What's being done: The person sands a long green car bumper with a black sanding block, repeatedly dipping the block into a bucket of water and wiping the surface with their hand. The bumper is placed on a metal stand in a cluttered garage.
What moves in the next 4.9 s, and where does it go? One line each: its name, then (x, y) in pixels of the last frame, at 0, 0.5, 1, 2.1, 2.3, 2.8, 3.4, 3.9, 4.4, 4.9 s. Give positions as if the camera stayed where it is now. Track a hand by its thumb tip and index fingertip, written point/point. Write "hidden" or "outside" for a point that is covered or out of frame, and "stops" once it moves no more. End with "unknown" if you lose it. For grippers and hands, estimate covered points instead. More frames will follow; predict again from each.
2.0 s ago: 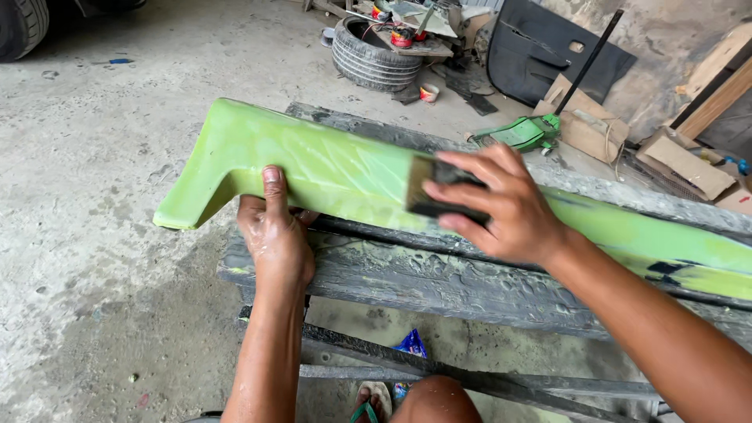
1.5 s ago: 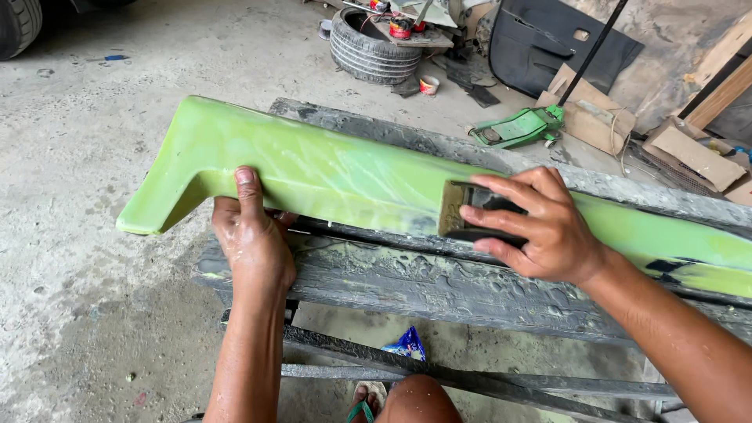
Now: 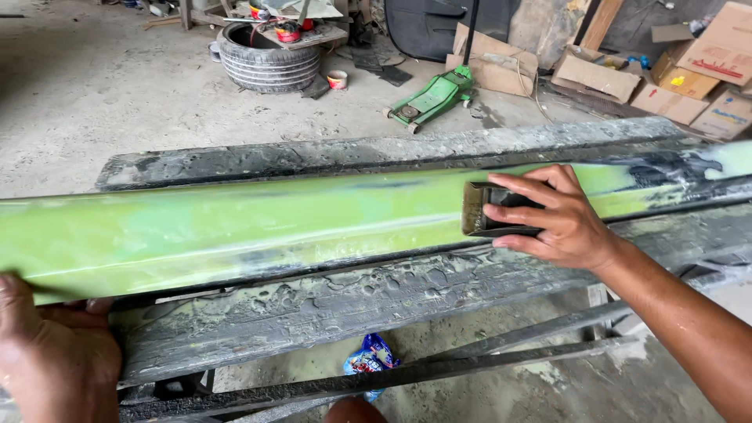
black sanding block: (503, 210) (202, 252) (594, 180) (267, 233) (187, 246) (262, 241) (66, 260) outside outside outside
long green car bumper: (411, 211) (430, 207) (420, 219) (452, 205) (441, 208) (344, 234) (228, 256) (187, 260) (183, 278) (214, 268)
left hand: (8, 285)/(37, 270) (113, 299)/(122, 303) (85, 298)/(74, 296) (22, 274)/(71, 300) (14, 288)/(55, 297) outside outside outside outside outside
right hand: (496, 248)/(489, 214) (211, 299)/(185, 265) (584, 215)/(583, 181) (258, 284)/(245, 250) (187, 295)/(168, 263) (272, 285)/(247, 252) (83, 297)/(64, 271) outside outside outside

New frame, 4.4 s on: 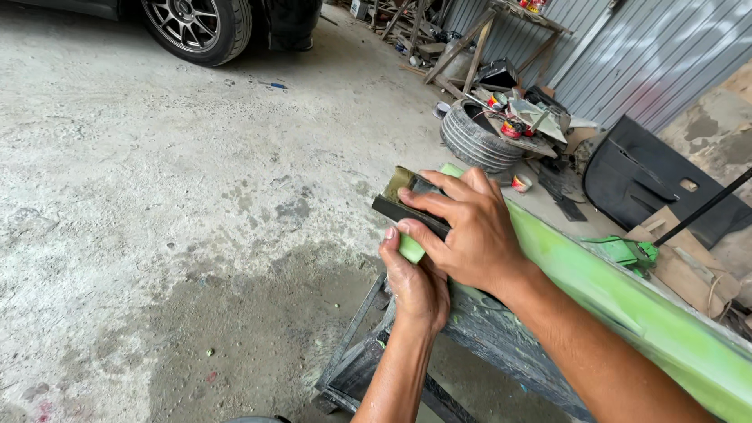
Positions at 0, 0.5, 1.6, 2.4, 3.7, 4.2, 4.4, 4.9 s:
black sanding block: (411, 202) (430, 138) (443, 209) (476, 150) (535, 239) (536, 197) (574, 275) (576, 222)
long green car bumper: (611, 308) (648, 320) (631, 309) (697, 331) (708, 346) outside (743, 365) outside
left hand: (393, 236)/(424, 217) (393, 231)/(431, 212) (387, 230)/(428, 210) (391, 230)/(427, 215) (386, 231)/(425, 222) (381, 237)/(415, 230) (382, 228)/(420, 225) (384, 235)/(420, 234)
right hand: (407, 230)/(402, 206) (426, 159)/(430, 147) (435, 239)/(435, 213) (472, 165)/(475, 157) (525, 264)/(529, 244) (534, 213)/(536, 204) (561, 303)/(565, 278) (569, 242)/(573, 227)

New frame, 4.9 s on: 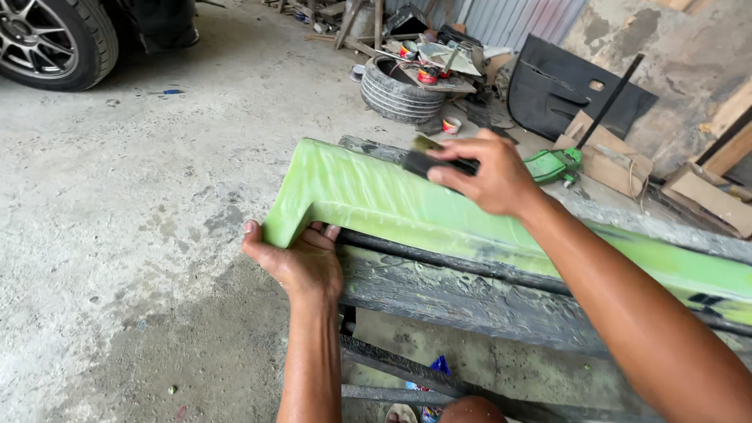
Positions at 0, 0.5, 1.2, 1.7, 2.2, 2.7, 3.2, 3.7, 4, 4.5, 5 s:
black sanding block: (437, 161) (467, 169) (520, 254) (542, 270) (546, 236) (510, 192) (483, 183) (459, 202) (417, 165) (394, 207) (372, 227)
long green car bumper: (623, 255) (674, 270) (653, 261) (660, 270) (669, 261) (674, 251) (659, 261) (625, 271) (617, 258) (603, 260) (570, 247)
left hand: (251, 232)/(292, 217) (255, 228)/(295, 211) (255, 228)/(284, 213) (272, 220)/(293, 198) (275, 224)/(297, 194) (274, 227)/(294, 195) (268, 224)/(290, 199) (247, 236)/(283, 215) (245, 231)/(287, 212) stops
right hand: (435, 182)/(437, 166) (463, 193)/(465, 175) (503, 292)/(513, 258) (527, 307)/(539, 275) (527, 271)/(539, 235) (499, 220)/(499, 192) (471, 207)/(473, 186) (451, 228)/(457, 212) (410, 205)/(417, 182) (383, 225)/(389, 202) (360, 253)/(365, 227)

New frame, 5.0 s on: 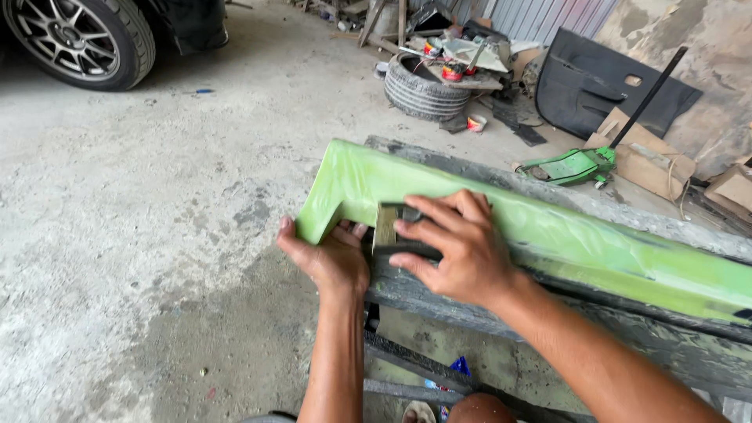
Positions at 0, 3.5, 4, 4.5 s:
long green car bumper: (611, 256) (689, 271) stops
left hand: (285, 234)/(324, 218) (589, 316)/(613, 247) outside (694, 339)/(726, 276)

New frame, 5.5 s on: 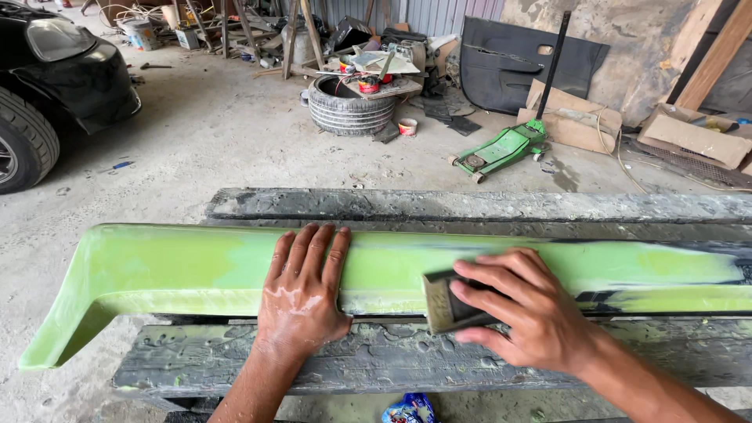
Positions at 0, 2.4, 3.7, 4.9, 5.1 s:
black sanding block: (458, 300) outside (59, 247) (86, 276) (63, 311)
long green car bumper: (493, 266) (493, 266) (423, 244) (429, 255) (429, 253)
left hand: (336, 310)/(345, 237) outside (74, 344)/(106, 307) (108, 332)/(141, 297) (121, 324)/(145, 297)
right hand: (447, 336)/(450, 287) outside (66, 271)/(66, 240) (86, 300)/(93, 271) (69, 339)/(74, 309)

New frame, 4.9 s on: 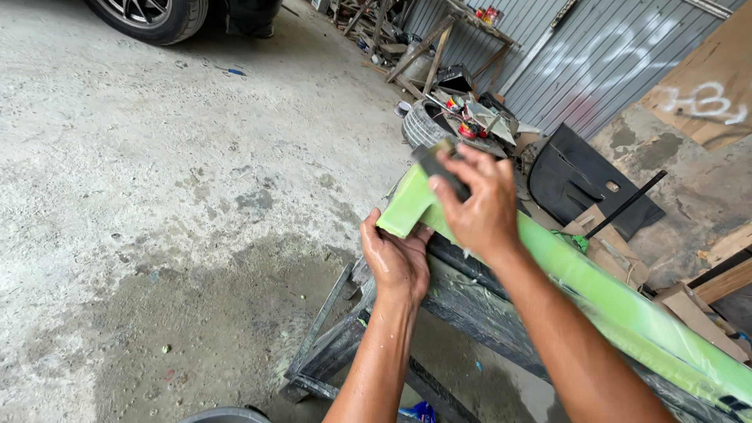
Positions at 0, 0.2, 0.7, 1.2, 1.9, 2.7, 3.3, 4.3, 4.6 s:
black sanding block: (442, 169) (421, 185) (427, 133) (381, 181) (372, 182) (402, 170) (416, 177) (371, 215) (379, 195)
long green car bumper: (593, 294) (594, 292) (611, 296) (590, 282) (579, 278) (590, 295) (590, 295) (574, 279) (580, 284)
left hand: (376, 215)/(402, 203) (377, 214)/(400, 204) (375, 212)/(404, 200) (376, 217)/(399, 201) (376, 199)/(404, 189) (375, 211)/(404, 202) (378, 214)/(404, 205) (377, 214)/(397, 204) (374, 208)/(400, 200)
right hand: (433, 186)/(443, 168) (415, 207)/(424, 187) (421, 155)/(428, 141) (382, 206)/(378, 183) (376, 208)/(373, 189) (392, 197)/(397, 180) (410, 197)/(419, 180) (370, 244)/(365, 217) (379, 217)/(376, 195)

